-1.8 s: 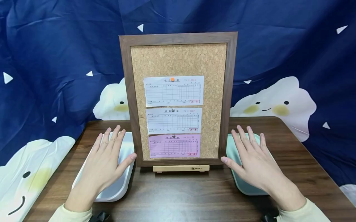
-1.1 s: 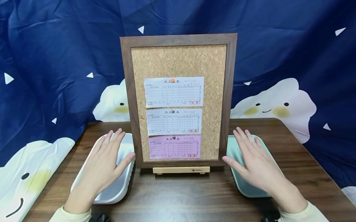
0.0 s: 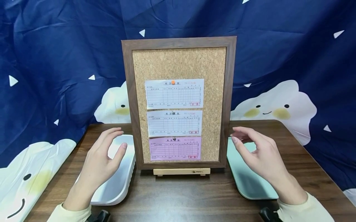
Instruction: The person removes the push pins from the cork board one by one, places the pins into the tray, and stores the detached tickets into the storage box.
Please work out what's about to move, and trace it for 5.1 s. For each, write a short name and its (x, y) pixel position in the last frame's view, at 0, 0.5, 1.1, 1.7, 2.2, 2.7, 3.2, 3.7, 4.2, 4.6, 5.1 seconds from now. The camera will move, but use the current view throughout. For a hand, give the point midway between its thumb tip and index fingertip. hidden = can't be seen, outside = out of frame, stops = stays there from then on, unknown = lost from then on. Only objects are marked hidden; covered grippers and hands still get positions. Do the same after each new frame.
left hand: (128, 138) (131, 133) (130, 129) (134, 125) (137, 120) (139, 115) (142, 112) (144, 108) (146, 104) (147, 103) (150, 100)
right hand: (238, 134) (235, 128) (229, 121) (224, 115) (220, 110) (214, 107) (208, 104) (201, 102) (199, 98) (197, 94) (192, 91)

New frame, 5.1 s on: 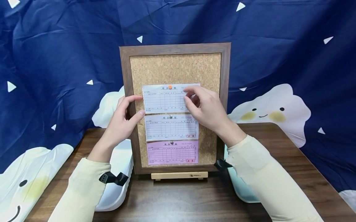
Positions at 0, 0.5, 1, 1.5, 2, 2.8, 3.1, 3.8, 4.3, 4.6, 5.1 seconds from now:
left hand: (147, 104) (149, 102) (148, 100) (147, 93) (147, 94) (149, 100) stops
right hand: (189, 95) (186, 93) (186, 92) (184, 91) (182, 91) (180, 89) (178, 89) stops

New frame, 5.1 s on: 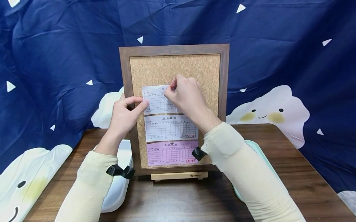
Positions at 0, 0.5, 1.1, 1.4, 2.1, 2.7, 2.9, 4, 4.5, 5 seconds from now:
white paper ticket: (171, 99) (171, 99) (172, 99) (171, 99) (171, 100) (171, 99) (171, 99) (164, 100) (159, 101) (153, 101)
left hand: (151, 102) (151, 102) (151, 103) (151, 103) (151, 103) (151, 103) (151, 104) (144, 105) (139, 104) (133, 103)
right hand: (176, 90) (175, 90) (175, 90) (177, 91) (180, 92) (183, 93) (184, 94) (191, 93) (196, 93) (200, 93)

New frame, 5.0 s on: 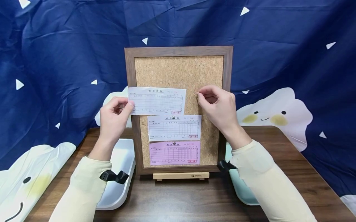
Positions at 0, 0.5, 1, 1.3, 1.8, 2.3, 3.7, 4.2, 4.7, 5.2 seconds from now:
orange push pin: hidden hidden (204, 96) (208, 98) (213, 101) (218, 103) (232, 116) (237, 118) (240, 122) (242, 126)
white paper ticket: (157, 101) (151, 100) (148, 101) (146, 101) (142, 104) (139, 105) (128, 106) (119, 108) (110, 109) (105, 114)
left hand: (136, 103) (131, 102) (129, 104) (127, 105) (123, 106) (120, 107) (109, 111) (99, 113) (90, 116) (85, 121)
right hand: (203, 94) (206, 95) (210, 98) (214, 99) (219, 102) (225, 105) (239, 116) (243, 119) (246, 123) (249, 127)

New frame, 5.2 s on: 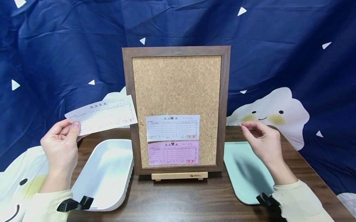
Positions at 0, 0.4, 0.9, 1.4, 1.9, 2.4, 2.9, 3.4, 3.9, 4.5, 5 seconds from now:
orange push pin: (240, 125) (240, 128) (242, 132) (241, 136) (242, 141) (243, 146) (244, 150) (243, 152) (244, 153) stops
white paper ticket: (102, 115) (98, 120) (97, 125) (99, 131) (102, 137) (103, 142) (104, 148) (106, 152) (107, 155) stops
left hand: (82, 122) (78, 126) (77, 130) (79, 135) (82, 139) (83, 144) (84, 148) (89, 151) (90, 153) (90, 154) (93, 152)
right hand: (247, 126) (247, 129) (248, 132) (248, 137) (248, 142) (249, 147) (248, 151) (248, 152) stops

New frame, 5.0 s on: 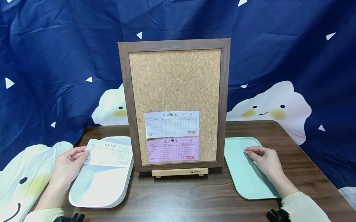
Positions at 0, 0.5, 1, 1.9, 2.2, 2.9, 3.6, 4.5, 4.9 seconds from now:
white paper ticket: (108, 154) (111, 163) stops
left hand: (93, 150) (94, 148) (91, 145) (99, 142) (101, 142) (107, 141) (111, 140) (116, 139) (117, 139)
right hand: (250, 150) (251, 150) (252, 146) (253, 139) (252, 139) (248, 137) (246, 136) (242, 135) (241, 134)

